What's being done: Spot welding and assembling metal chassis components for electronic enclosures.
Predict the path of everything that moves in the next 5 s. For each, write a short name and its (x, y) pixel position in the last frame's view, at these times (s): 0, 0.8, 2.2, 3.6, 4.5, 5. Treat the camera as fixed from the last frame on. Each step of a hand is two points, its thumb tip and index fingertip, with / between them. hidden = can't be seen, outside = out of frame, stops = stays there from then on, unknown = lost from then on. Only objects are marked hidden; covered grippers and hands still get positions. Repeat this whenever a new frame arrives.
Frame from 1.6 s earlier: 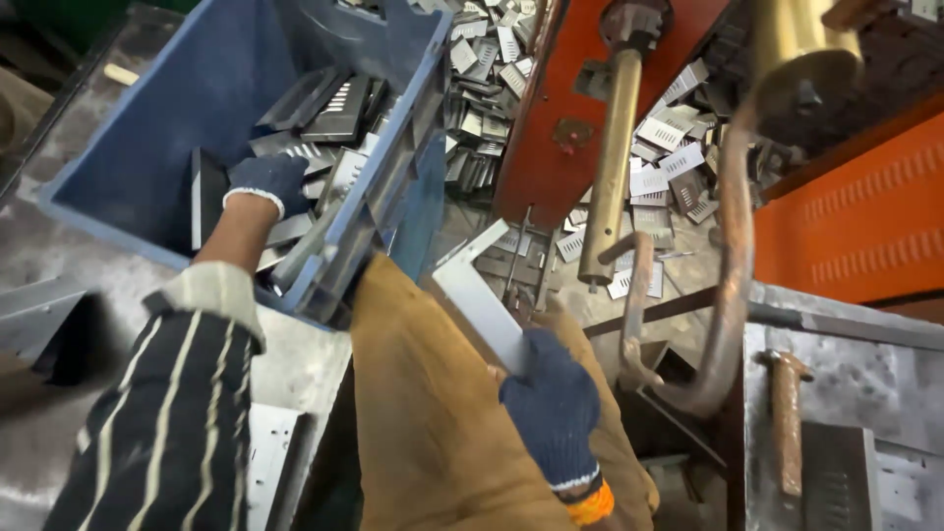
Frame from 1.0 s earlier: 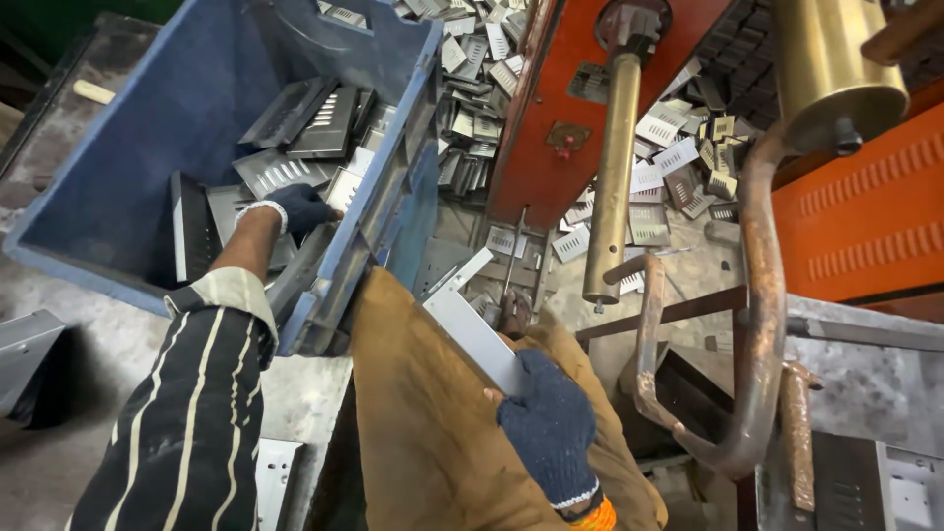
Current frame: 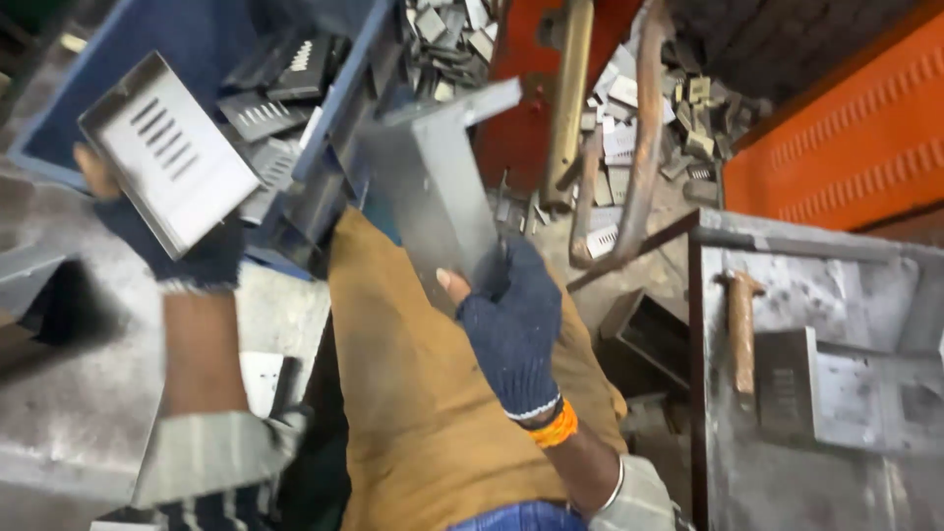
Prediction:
bent sheet-metal chassis: (440, 199) (687, 222) (642, 227) (686, 176) (668, 204) (688, 201)
small louvered metal panel: (170, 155) (464, 255) (523, 257) (550, 189) (610, 305) (621, 309)
left hand: (156, 149)/(165, 126) (436, 260)/(497, 251) (568, 325)/(508, 231) (574, 243)/(533, 164) (550, 250)/(565, 226) (558, 274)/(574, 240)
right hand: (445, 276)/(489, 267) (719, 273)/(706, 232) (631, 299)/(646, 271) (648, 247)/(678, 211) (694, 247)/(702, 225) (699, 249)/(718, 216)

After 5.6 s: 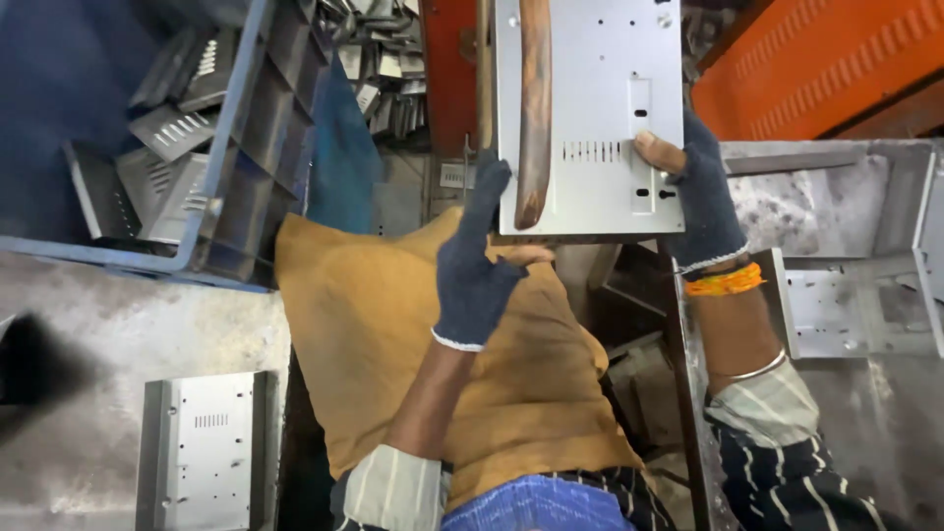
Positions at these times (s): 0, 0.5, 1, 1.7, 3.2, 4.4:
bent sheet-metal chassis: (590, 106) (572, 106) (549, 113) (492, 131) (579, 231) (582, 236)
small louvered metal panel: (583, 239) (586, 236) (540, 248) (482, 257) (569, 305) (550, 320)
rusty hammer: (720, 237) (720, 237) (720, 237) (720, 237) (727, 292) (716, 220)
left hand: (542, 234)/(502, 166) (538, 246)/(505, 182) (487, 252)/(458, 199) (416, 243)/(411, 225) (567, 278)/(567, 267) (525, 288)/(538, 285)
right hand: (646, 136)/(634, 96) (631, 137)/(620, 101) (608, 154)/(601, 110) (555, 162)/(557, 119) (686, 299)/(677, 301) (686, 244)/(712, 213)

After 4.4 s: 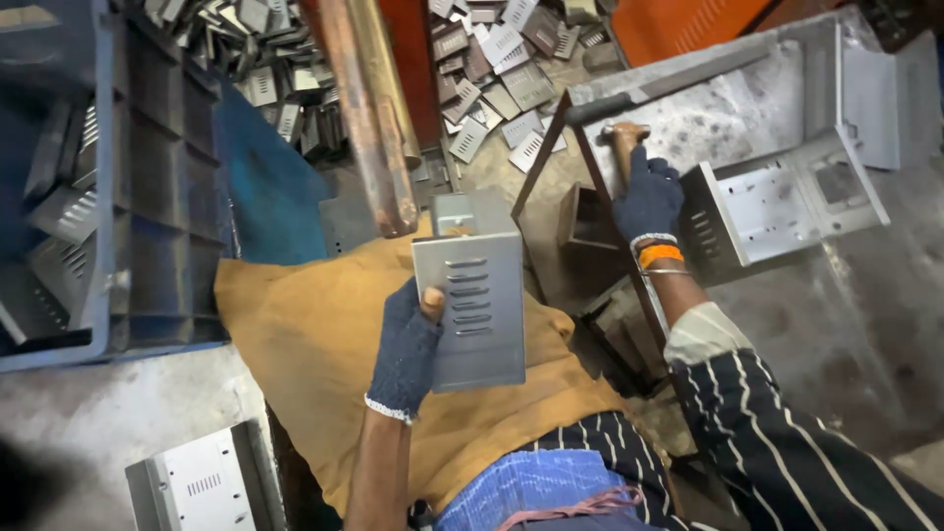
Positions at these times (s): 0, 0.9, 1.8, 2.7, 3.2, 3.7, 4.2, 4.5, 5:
bent sheet-metal chassis: (479, 218) (537, 159) (537, 149) (371, 277) (312, 202) (318, 197) (343, 172) (361, 272) (756, 207)
small louvered metal panel: (470, 310) (307, 244) (308, 230) (390, 325) (396, 225) (399, 212) (415, 209) (448, 282) (881, 269)
rusty hammer: (630, 162) (638, 190) stops
left hand: (429, 288)/(457, 277) (419, 238)/(366, 150) (406, 226)/(381, 138) (374, 248)/(366, 285) (390, 181)/(348, 210) (397, 178)/(364, 195) (396, 164)/(374, 167) (414, 250)/(396, 270) (734, 330)/(751, 287)
right hand: (612, 192)/(628, 155) (449, 149)/(488, 179) (447, 148)/(489, 175) (533, 208)/(530, 168) (441, 243)/(452, 155) (442, 240)/(453, 158) (480, 174)/(458, 132) (499, 200)/(473, 194) (932, 186)/(899, 214)

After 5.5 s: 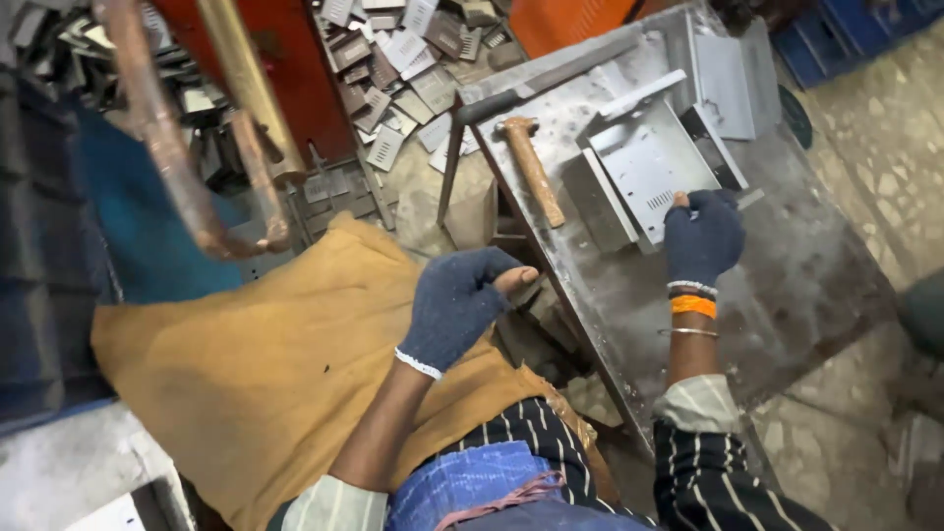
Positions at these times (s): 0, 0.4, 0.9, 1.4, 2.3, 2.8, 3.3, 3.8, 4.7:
small louvered metal panel: (708, 215) (687, 239) stops
bent sheet-metal chassis: (125, 512) (125, 512) outside outside outside outside outside (147, 214) (260, 211)
small louvered metal panel: outside outside outside outside (24, 282) outside (177, 314) (257, 277) (297, 265)
left hand: (529, 272)/(519, 272) (240, 331)/(245, 307) outside outside outside outside (137, 336)/(192, 267) (222, 287)/(290, 252) (251, 258)/(294, 235)
right hand: (667, 199)/(677, 209) (326, 324)/(338, 316) (235, 457)/(232, 440) (144, 469)/(74, 448) (199, 307)/(238, 284) (126, 332)/(169, 287) (353, 154)/(362, 88) (368, 219)/(370, 186) (377, 272)/(391, 224)

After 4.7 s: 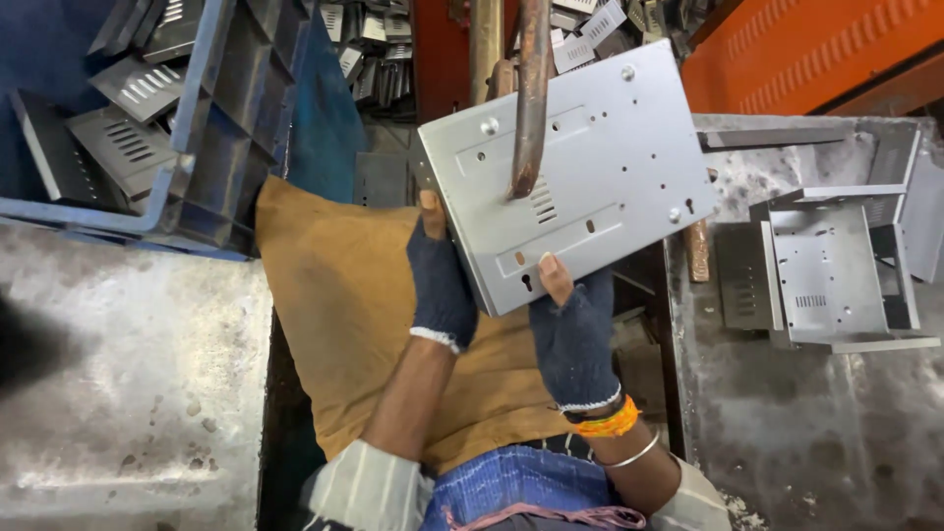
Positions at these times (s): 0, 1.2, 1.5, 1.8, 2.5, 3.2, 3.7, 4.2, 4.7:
bent sheet-metal chassis: (568, 177) (584, 87) (583, 86) (588, 98) (555, 149) (591, 107) (613, 102) (588, 120) (601, 117)
small louvered metal panel: (445, 221) (455, 116) (456, 120) (463, 137) (505, 266) (544, 235) (558, 244) (545, 244) (555, 244)
left hand: (428, 201)/(457, 193) (496, 172)/(433, 95) (491, 175)/(431, 96) (494, 184)/(438, 106) (368, 183)/(384, 152) (463, 193)/(486, 156) (473, 193)/(495, 161) (460, 205)/(486, 157) (466, 204)/(486, 175)
right hand: (550, 261)/(569, 221) (561, 167)/(571, 135) (560, 173)/(579, 131) (556, 182)/(582, 137) (616, 196)/(592, 165) (624, 159)/(628, 130) (630, 165)/(639, 123) (640, 159)/(624, 133) (635, 165)/(633, 126)

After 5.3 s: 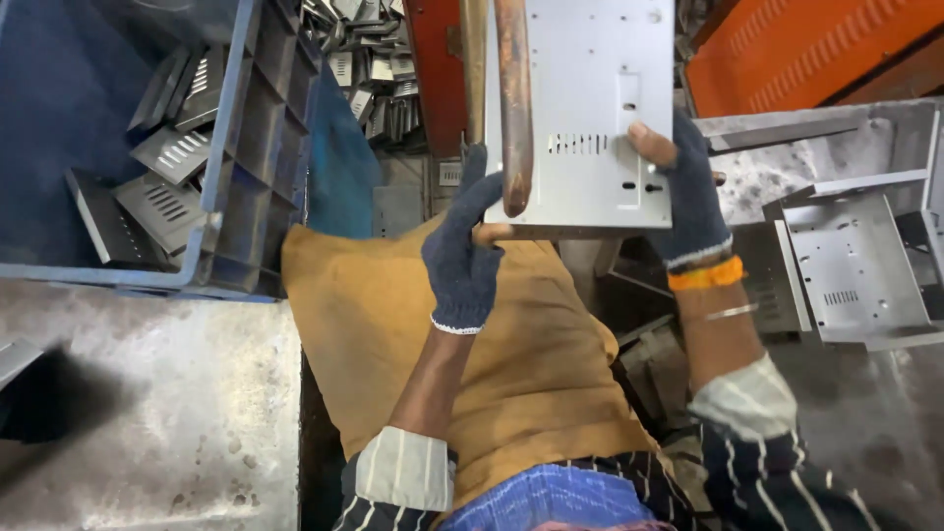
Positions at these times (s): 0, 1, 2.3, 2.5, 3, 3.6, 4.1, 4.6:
rusty hammer: (701, 185) (701, 185) (701, 185) (701, 185) (721, 199) (894, 188) (925, 214) outside
bent sheet-metal chassis: (578, 103) (547, 110) (529, 199) (551, 200) (581, 218) (638, 223) (603, 222) (609, 226)
small louvered metal panel: (575, 233) (555, 239) (488, 275) (523, 287) (559, 302) (595, 284) stops
left hand: (496, 228)/(494, 186) (482, 247)/(455, 193) (473, 260)/(470, 248) (537, 288)/(529, 271) (553, 266)/(558, 269) (588, 242)/(594, 245) (583, 234)/(588, 234) (585, 239)/(588, 235)
right hand: (638, 139)/(626, 116) (602, 140)/(587, 106) (589, 208)/(567, 201) (588, 239)/(557, 238) (685, 222)/(711, 209) (705, 265)/(740, 224) (757, 246)/(748, 222) (721, 263)/(699, 249)

